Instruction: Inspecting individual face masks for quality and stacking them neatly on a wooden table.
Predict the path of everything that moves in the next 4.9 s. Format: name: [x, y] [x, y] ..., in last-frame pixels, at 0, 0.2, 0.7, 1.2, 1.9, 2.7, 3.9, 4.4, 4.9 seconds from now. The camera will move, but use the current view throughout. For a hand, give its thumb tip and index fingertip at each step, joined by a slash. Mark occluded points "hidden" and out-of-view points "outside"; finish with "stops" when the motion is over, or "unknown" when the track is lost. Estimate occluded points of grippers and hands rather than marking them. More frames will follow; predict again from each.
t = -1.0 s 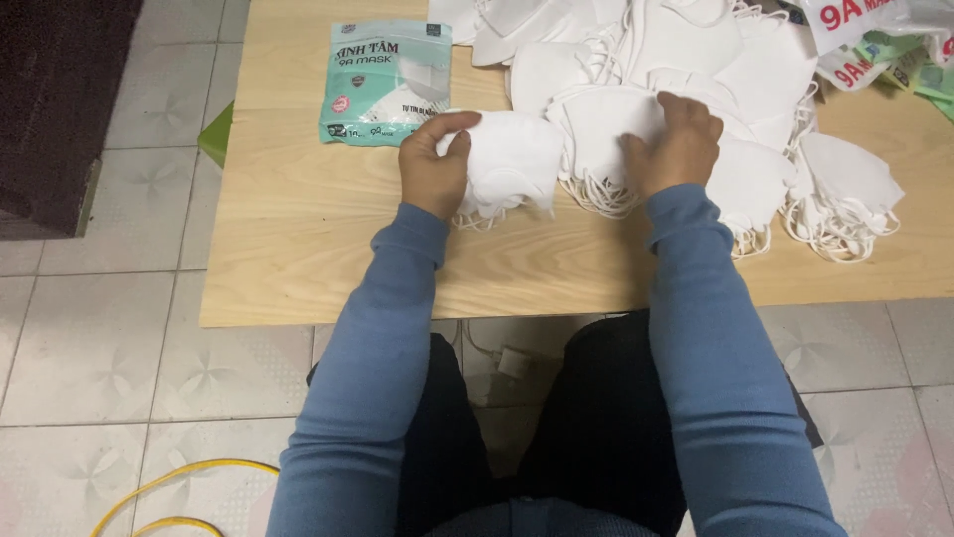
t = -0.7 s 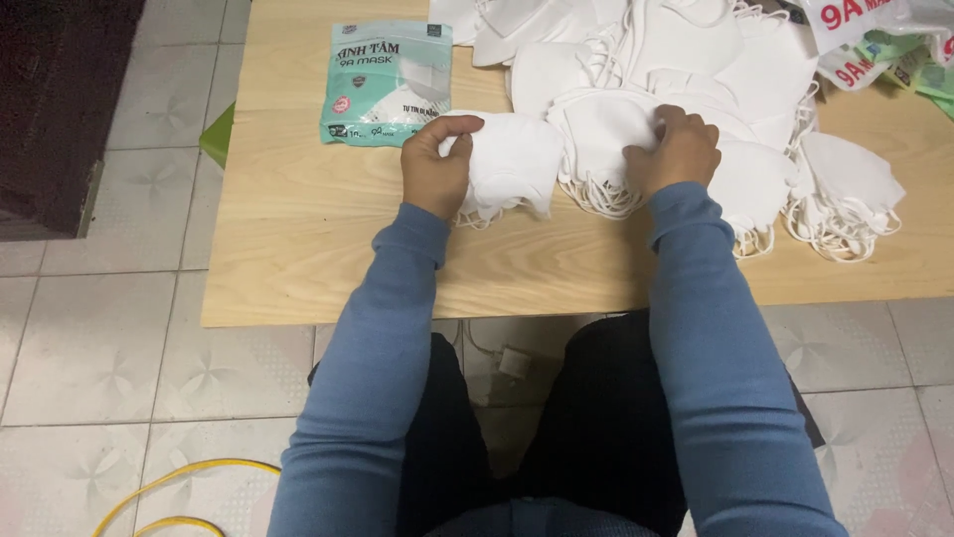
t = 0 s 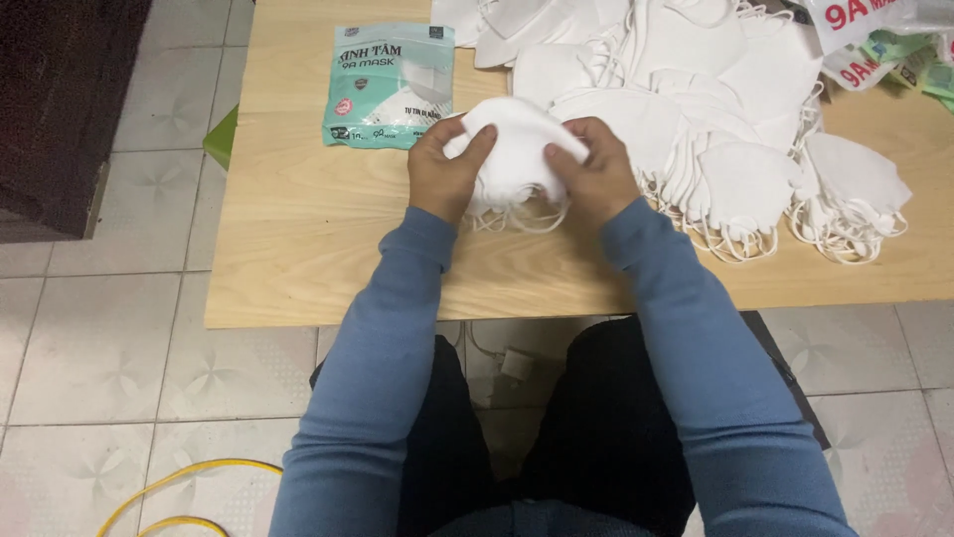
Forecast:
stack of white face masks: [504, 182] [499, 171] [501, 170] [491, 168] [503, 171] [488, 173] [492, 168] [496, 184] [453, 164]
white face mask: [516, 145] [503, 143] [506, 152] [495, 152] hidden hidden hidden hidden hidden
white face mask: [626, 119] [626, 119] [626, 119] [579, 128] [513, 149] [485, 154] hidden hidden hidden
white face mask: hidden hidden hidden hidden [603, 131] [555, 120] [496, 151] hidden hidden
white face mask: hidden hidden hidden hidden hidden hidden [591, 97] [505, 164] [462, 146]
left hand: [488, 131]/[472, 121] [465, 135]/[456, 108] [469, 150]/[477, 124] [466, 124]/[464, 122] [466, 147]/[462, 129] [474, 116]/[460, 127] [458, 140]/[464, 129] [468, 143]/[457, 136] [424, 136]/[418, 127]
right hand: [550, 145]/[558, 129] [564, 141]/[584, 112] [631, 144]/[668, 93] [639, 109]/[650, 98] [625, 138]/[656, 100] [606, 122]/[613, 106] [646, 104]/[658, 98] [579, 138]/[584, 136] [591, 120]/[599, 91]

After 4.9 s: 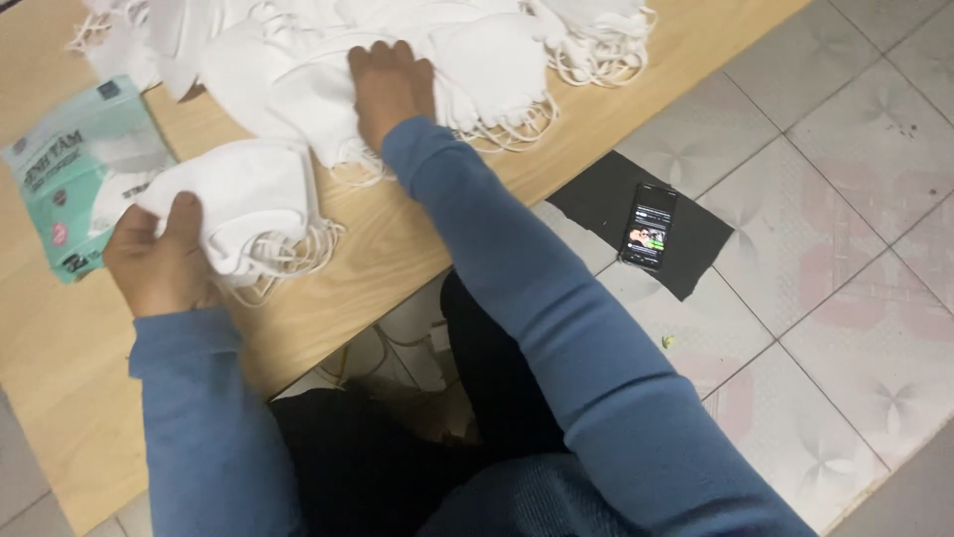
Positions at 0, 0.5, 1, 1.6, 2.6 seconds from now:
stack of white face masks: [241, 213] [253, 214] [252, 193] [271, 199] [276, 192]
white face mask: [238, 191] [254, 205] hidden hidden hidden
white face mask: [325, 104] [236, 126] [232, 157] [263, 171] hidden
white face mask: hidden [398, 78] [398, 78] [339, 88] [254, 171]
left hand: [185, 204]/[174, 197] [175, 186]/[202, 178] [192, 188]/[194, 198] [225, 192]/[222, 200] [240, 189]/[210, 158]
right hand: [371, 96]/[359, 64] [287, 130]/[286, 100] [311, 102]/[324, 87] [387, 92]/[381, 71] [346, 109]/[348, 93]

